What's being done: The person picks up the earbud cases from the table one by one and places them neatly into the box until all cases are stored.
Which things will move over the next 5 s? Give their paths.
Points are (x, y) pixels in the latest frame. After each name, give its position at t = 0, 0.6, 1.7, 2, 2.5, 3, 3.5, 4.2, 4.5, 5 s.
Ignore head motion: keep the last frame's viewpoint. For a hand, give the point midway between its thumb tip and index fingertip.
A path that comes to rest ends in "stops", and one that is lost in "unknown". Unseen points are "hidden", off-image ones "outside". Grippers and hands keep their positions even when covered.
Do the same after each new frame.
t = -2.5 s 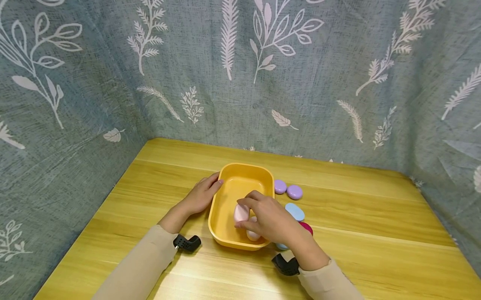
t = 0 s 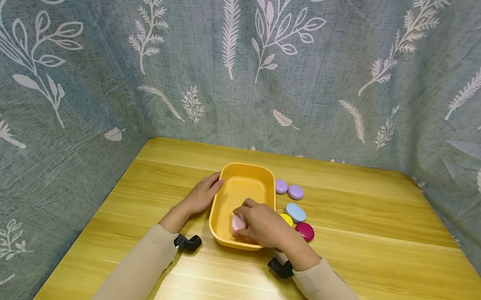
right hand: (239, 221) (239, 222) (240, 218) (243, 211) (248, 206) (253, 202) (259, 196) (266, 191) (270, 189) (275, 187)

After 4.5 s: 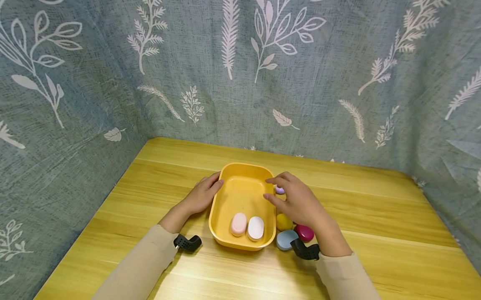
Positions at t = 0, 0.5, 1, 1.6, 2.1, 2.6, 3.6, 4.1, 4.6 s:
right hand: (269, 189) (275, 187) (281, 185) (284, 187) (285, 191) (288, 196) (293, 209) stops

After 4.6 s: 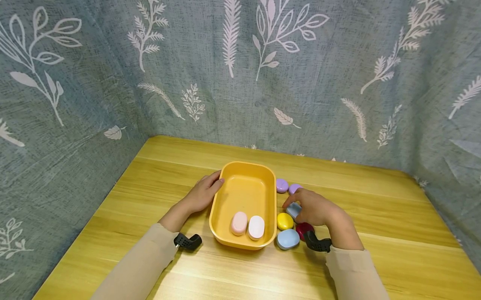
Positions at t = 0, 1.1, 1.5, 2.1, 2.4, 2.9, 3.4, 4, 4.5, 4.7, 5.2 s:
light blue oval earbud case: (295, 211) (293, 208) (292, 206) (290, 203) (290, 201) (289, 197) (282, 197) (267, 199) (258, 201) (255, 202) (244, 204)
right hand: (295, 212) (294, 209) (291, 205) (290, 202) (290, 199) (289, 195) (280, 194) (266, 198) (259, 199) (255, 200) (245, 201)

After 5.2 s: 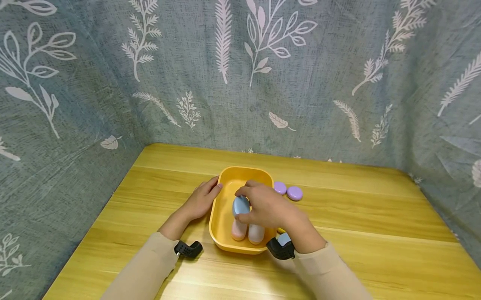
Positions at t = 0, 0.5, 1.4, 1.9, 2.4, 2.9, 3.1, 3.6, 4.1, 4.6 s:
light blue oval earbud case: (241, 208) (232, 211) (226, 217) (224, 219) (222, 221) stops
right hand: (242, 205) (234, 210) (227, 215) (226, 217) (226, 221) (227, 226) (227, 225) (226, 224) (227, 221) (228, 217)

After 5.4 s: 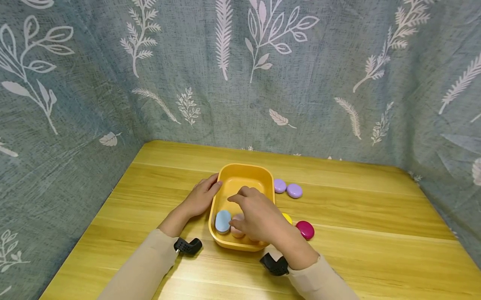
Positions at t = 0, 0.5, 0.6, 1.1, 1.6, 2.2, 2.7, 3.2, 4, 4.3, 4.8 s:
right hand: (236, 209) (243, 207) (245, 207) (252, 206) (261, 206) (269, 206) (276, 204) (280, 203) (282, 210) (281, 212) (278, 216)

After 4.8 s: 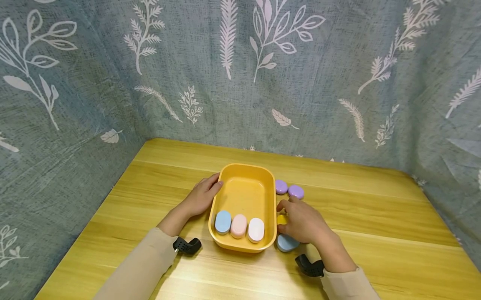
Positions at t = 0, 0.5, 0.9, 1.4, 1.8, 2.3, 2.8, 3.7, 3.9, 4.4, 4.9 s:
yellow round earbud case: (283, 221) (283, 221) (282, 220) (282, 217) (283, 215) (285, 211) (286, 209) (287, 207) (286, 206) (280, 204) (275, 202)
right hand: (280, 218) (278, 220) (278, 219) (279, 216) (282, 213) (283, 209) (283, 206) (285, 202) (283, 202) (278, 201) (272, 199)

